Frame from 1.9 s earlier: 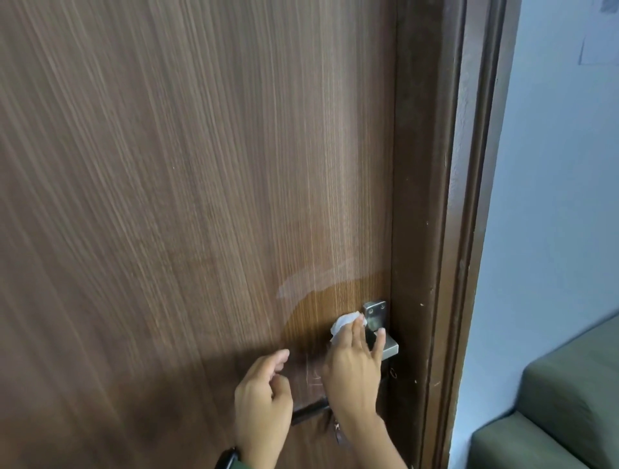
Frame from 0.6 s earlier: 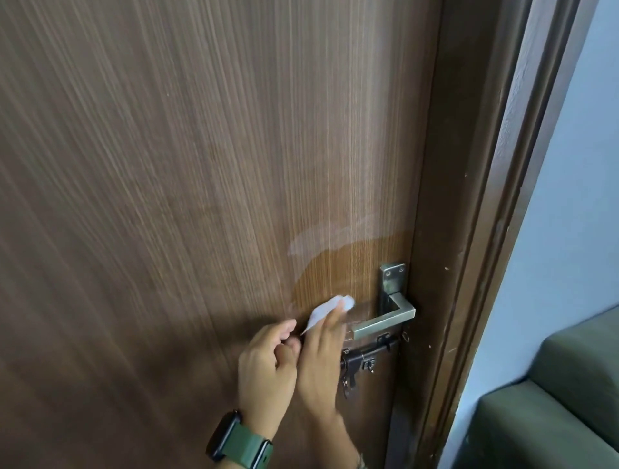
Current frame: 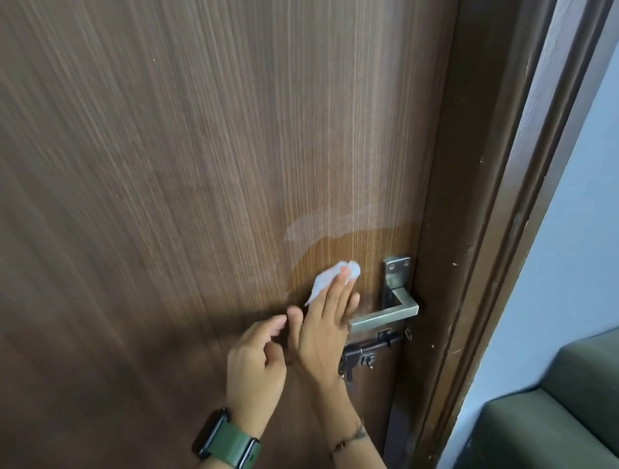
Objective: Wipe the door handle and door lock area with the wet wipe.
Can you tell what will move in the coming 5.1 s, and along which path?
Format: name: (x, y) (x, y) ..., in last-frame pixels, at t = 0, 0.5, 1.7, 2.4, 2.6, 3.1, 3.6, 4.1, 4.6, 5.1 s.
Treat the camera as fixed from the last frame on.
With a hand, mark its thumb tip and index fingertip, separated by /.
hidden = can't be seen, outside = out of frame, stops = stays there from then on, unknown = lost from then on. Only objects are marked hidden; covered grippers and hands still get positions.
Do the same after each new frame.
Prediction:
white wet wipe: (333, 278) (342, 303) (325, 344) (388, 325) (384, 328) (395, 325) (342, 332) (392, 327) (393, 326) (387, 330)
left hand: (264, 345)/(286, 317) (263, 353)/(286, 323) (286, 357)/(304, 326) (263, 373)/(282, 342) (275, 368)/(295, 340) (272, 373)/(292, 347) (291, 365)/(312, 341) (297, 370)/(318, 346) (300, 365)/(319, 342) (308, 359)/(327, 334)
right hand: (301, 297)/(335, 275) (308, 323)/(342, 297) (312, 371)/(327, 342) (368, 332)/(394, 326) (386, 345)/(390, 326) (395, 338)/(402, 318) (335, 351)/(334, 340) (394, 336)/(395, 313) (382, 349)/(407, 316) (385, 349)/(400, 320)

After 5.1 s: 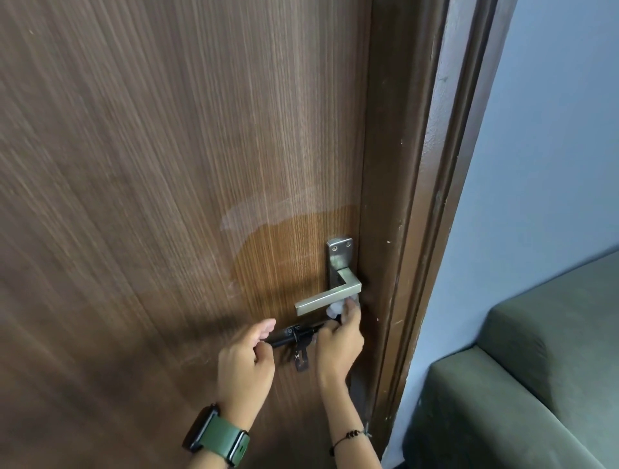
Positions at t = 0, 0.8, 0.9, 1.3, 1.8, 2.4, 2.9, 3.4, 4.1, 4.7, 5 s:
white wet wipe: (337, 308) (313, 314) (278, 325) (279, 323) (261, 312) (351, 222) (256, 248) (297, 317) (278, 269) (343, 213) (260, 250)
left hand: (256, 344)/(274, 319) (249, 346)/(266, 319) (245, 345)/(262, 319) (239, 347)/(257, 319) (220, 338)/(236, 305) (227, 338)/(241, 301) (225, 344)/(233, 301) (223, 360)/(232, 319) (227, 338)/(234, 297) (233, 337)/(242, 297) (229, 340)/(236, 295)
right hand: (335, 327)/(349, 298) (298, 340)/(299, 316) (255, 360)/(263, 335) (257, 370)/(270, 333) (243, 361)/(252, 321) (333, 252)/(350, 220) (245, 290)/(250, 253) (301, 349)/(301, 317) (257, 315)/(269, 273) (322, 250)/(334, 216) (242, 292)/(249, 258)

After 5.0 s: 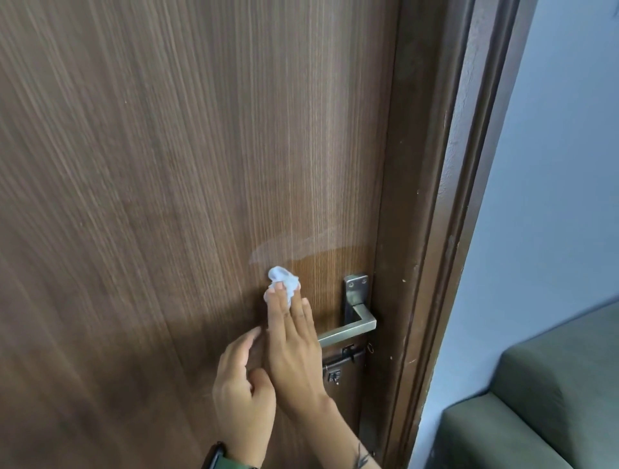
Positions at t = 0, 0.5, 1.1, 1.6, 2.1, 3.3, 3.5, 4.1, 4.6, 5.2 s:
white wet wipe: (282, 283) (338, 336) (295, 329) (292, 277) (365, 255) (303, 355) (355, 344) (268, 281) (340, 243) (302, 356)
left hand: (252, 371)/(259, 327) (245, 389)/(257, 347) (244, 386)/(255, 346) (243, 383)/(250, 343) (260, 380)/(270, 344) (233, 398)/(245, 357) (231, 400)/(243, 358) (242, 390)/(252, 347) (265, 384)/(276, 352) (256, 404)/(270, 370)
right hand: (265, 324)/(272, 291) (343, 369)/(338, 343) (286, 368)/(288, 333) (273, 321)/(280, 285) (356, 286)/(350, 259) (310, 390)/(300, 366) (362, 360)/(355, 346) (271, 309)/(266, 286) (327, 273)/(329, 246) (318, 380)/(305, 363)

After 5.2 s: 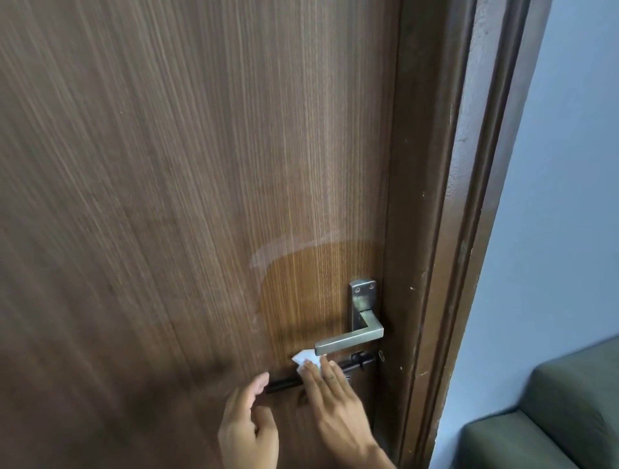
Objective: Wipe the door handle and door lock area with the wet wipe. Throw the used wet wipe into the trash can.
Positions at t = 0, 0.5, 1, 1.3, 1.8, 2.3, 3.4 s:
white wet wipe: (308, 361) (330, 364) (244, 292) outside hidden hidden hidden
left hand: (254, 408)/(270, 374) (271, 388)/(285, 355) (183, 361)/(196, 317) outside unknown
right hand: (321, 387)/(311, 367) (327, 387)/(323, 369) (270, 291)/(257, 285) (25, 380)/outside unknown

